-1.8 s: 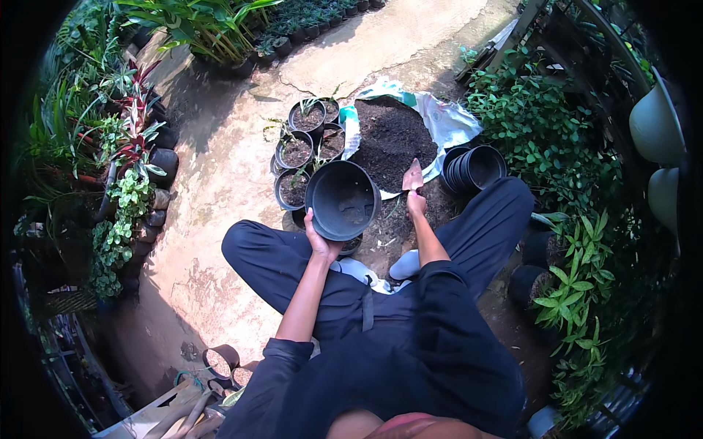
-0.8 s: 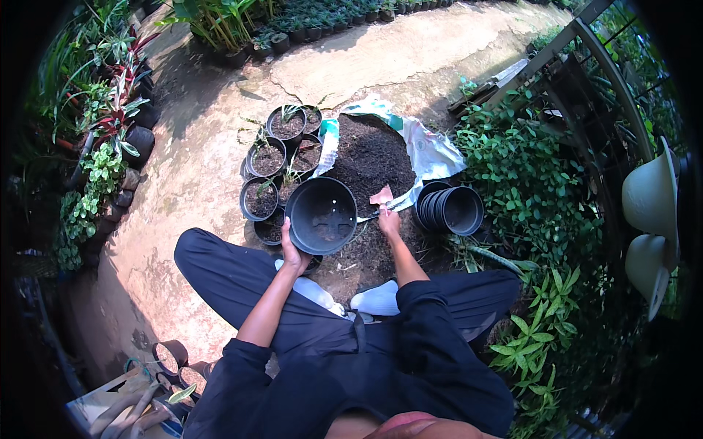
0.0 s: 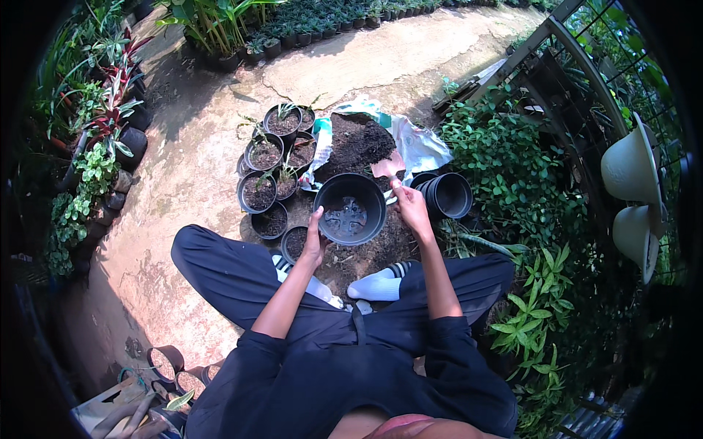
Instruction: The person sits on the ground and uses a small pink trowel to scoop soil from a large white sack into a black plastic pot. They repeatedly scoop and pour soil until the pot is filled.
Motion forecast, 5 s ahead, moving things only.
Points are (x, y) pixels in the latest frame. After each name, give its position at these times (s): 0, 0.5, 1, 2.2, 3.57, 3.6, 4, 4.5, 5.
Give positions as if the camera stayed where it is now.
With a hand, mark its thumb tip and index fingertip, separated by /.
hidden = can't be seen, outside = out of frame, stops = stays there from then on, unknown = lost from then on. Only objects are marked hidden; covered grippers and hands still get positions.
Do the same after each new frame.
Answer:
black plastic pot: (349, 210) (347, 217) (346, 216) (335, 217) (347, 217) (346, 215) (348, 216) (320, 204) (318, 207)
small pink trowel: (388, 167) (359, 240) (362, 233) (341, 234) (341, 234) (341, 234) (346, 231) (388, 185) (365, 198)
left hand: (318, 210)/(326, 208) (316, 217)/(325, 215) (314, 219)/(320, 217) (304, 218)/(315, 214) (315, 213)/(329, 211) (315, 212)/(330, 210) (320, 218)/(318, 213) (293, 218)/(303, 214) (290, 221)/(298, 216)
right hand: (394, 183)/(391, 198) (368, 255)/(374, 270) (371, 247)/(376, 257) (377, 175)/(378, 166) (461, 234)/(467, 231) (469, 231)/(476, 228) (365, 238)/(381, 237) (396, 208)/(399, 220) (364, 206)/(369, 216)

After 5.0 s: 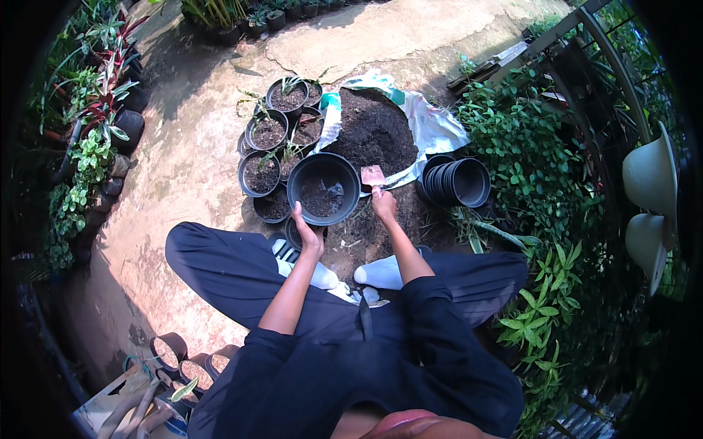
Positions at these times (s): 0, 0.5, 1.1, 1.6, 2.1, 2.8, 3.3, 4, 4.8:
black plastic pot: (324, 189) (321, 187) (336, 188) (349, 198) (349, 197) (359, 194) (371, 195) (340, 188) (339, 185)
small pink trowel: (372, 177) (374, 167) (393, 157) (378, 203) (377, 219) (381, 221) (387, 221) (393, 180) (389, 153)
left hand: (294, 205)/(303, 198) (291, 202)/(304, 194) (305, 200)/(313, 195) (318, 203)/(325, 201) (318, 202)/(326, 198) (327, 198)/(333, 196) (339, 195)/(345, 192) (308, 199)/(317, 198) (306, 197)/(324, 192)
right hand: (373, 187)/(377, 197) (375, 176)/(378, 185) (399, 174)/(401, 181) (394, 229)/(398, 235) (394, 241)/(399, 245) (396, 244)/(402, 246) (400, 244)/(405, 246) (406, 211)/(413, 213) (387, 168)/(393, 168)

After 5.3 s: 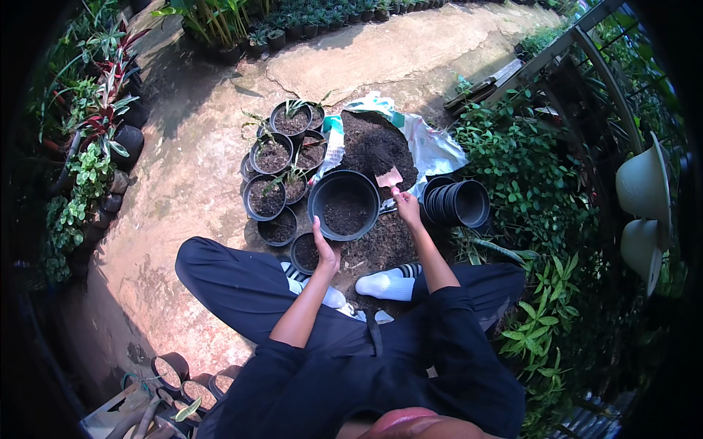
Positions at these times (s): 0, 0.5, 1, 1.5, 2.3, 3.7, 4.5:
black plastic pot: (344, 205) (346, 208) (356, 218) (354, 218) (347, 215) (342, 215) (354, 216)
small pink trowel: (389, 179) (406, 209) (363, 241) (369, 239) (391, 196) (372, 176) (375, 229)
right hand: (393, 192)/(395, 198) (414, 231)/(414, 242) (379, 263)/(381, 264) (386, 262)/(388, 261) (402, 228)/(404, 229) (377, 196)/(372, 198) (393, 256)/(391, 253)

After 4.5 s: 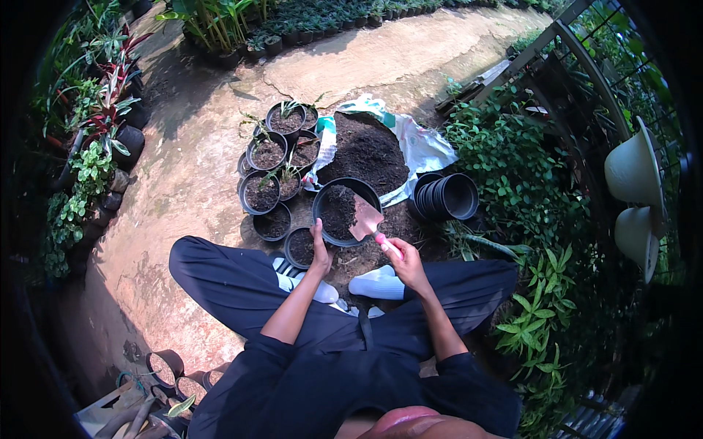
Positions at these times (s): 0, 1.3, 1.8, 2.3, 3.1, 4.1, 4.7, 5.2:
black plastic pot: (347, 212) (333, 211) (332, 210) (330, 209) (334, 209) (344, 213) (333, 210) (317, 208)
small pink trowel: (366, 222) (387, 175) (383, 188) (366, 187) (376, 176) (358, 227) (384, 185) (383, 202)
left hand: (315, 221)/(328, 218) (303, 223)/(311, 220) (304, 221)/(316, 216) (303, 221)/(314, 216) (307, 222)/(316, 217) (314, 222)/(320, 220) (308, 223)/(308, 222) (294, 225)/(304, 219)
right hand: (384, 248)/(382, 246) (397, 196)/(398, 198) (384, 206)/(386, 206) (367, 206)/(371, 204) (382, 196)/(378, 199) (369, 259)/(371, 251) (393, 219)/(394, 213) (380, 215)/(377, 224)

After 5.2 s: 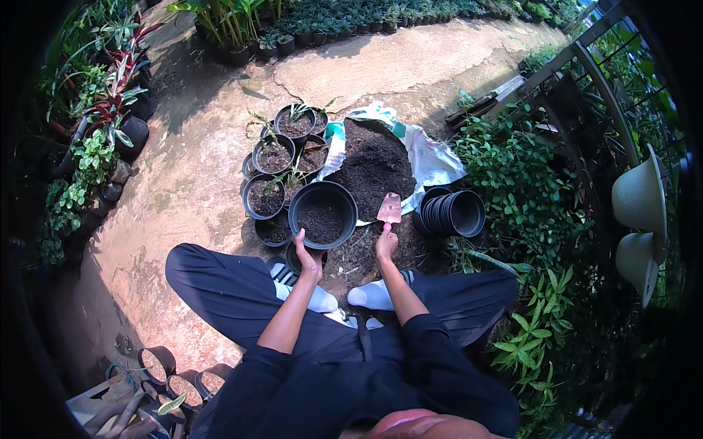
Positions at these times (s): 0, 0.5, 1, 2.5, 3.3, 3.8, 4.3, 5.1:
black plastic pot: (323, 215) (320, 216) (324, 213) (341, 217) (329, 215) (311, 226) (320, 226) (350, 233)
small pink trowel: (389, 212) (377, 192) (375, 181) (357, 233) (386, 210) (365, 203) (387, 197) (366, 254)
left hand: (299, 231)/(308, 225) (299, 233)/(304, 226) (302, 230)/(311, 223) (317, 232)/(316, 227) (308, 231)/(316, 225) (291, 245)/(303, 236) (304, 249)/(309, 236) (326, 250)/(325, 239)
right hand: (385, 226)/(382, 234) (378, 204)/(381, 207) (381, 200)/(376, 204) (370, 265)/(376, 256) (387, 230)/(389, 230) (366, 214)/(364, 220) (390, 219)/(389, 220) (376, 281)/(376, 276)

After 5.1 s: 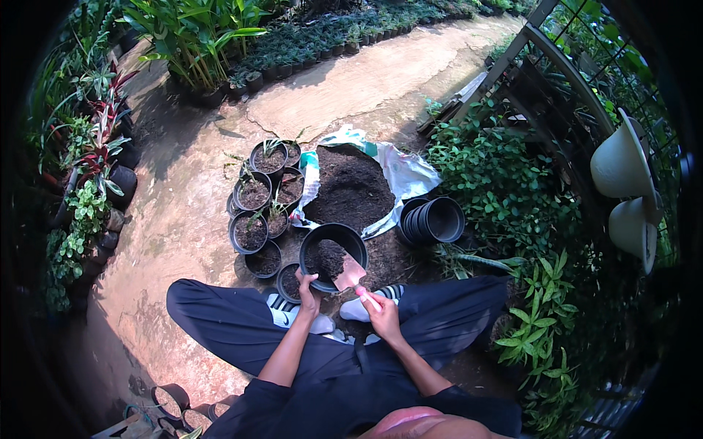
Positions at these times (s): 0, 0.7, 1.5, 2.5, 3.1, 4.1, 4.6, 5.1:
black plastic pot: (333, 257) (328, 257) (320, 254) (291, 258) (299, 260) (328, 257) stops
small pink trowel: (349, 274) (344, 270) (370, 214) (343, 231) (361, 222) (369, 242) (348, 274) (347, 276)
left hand: (312, 275)/(310, 266) (310, 276)/(307, 265) (302, 276)/(300, 268) (273, 280)/(274, 269) (278, 280)/(282, 270) (310, 276)/(312, 266) stops
right hand: (363, 299)/(363, 294) (364, 293)/(366, 287) (383, 241)/(384, 237) (355, 240)/(353, 249) (366, 232)/(371, 236) (388, 264)/(386, 262) (370, 293)/(369, 288) (369, 295)/(369, 289)

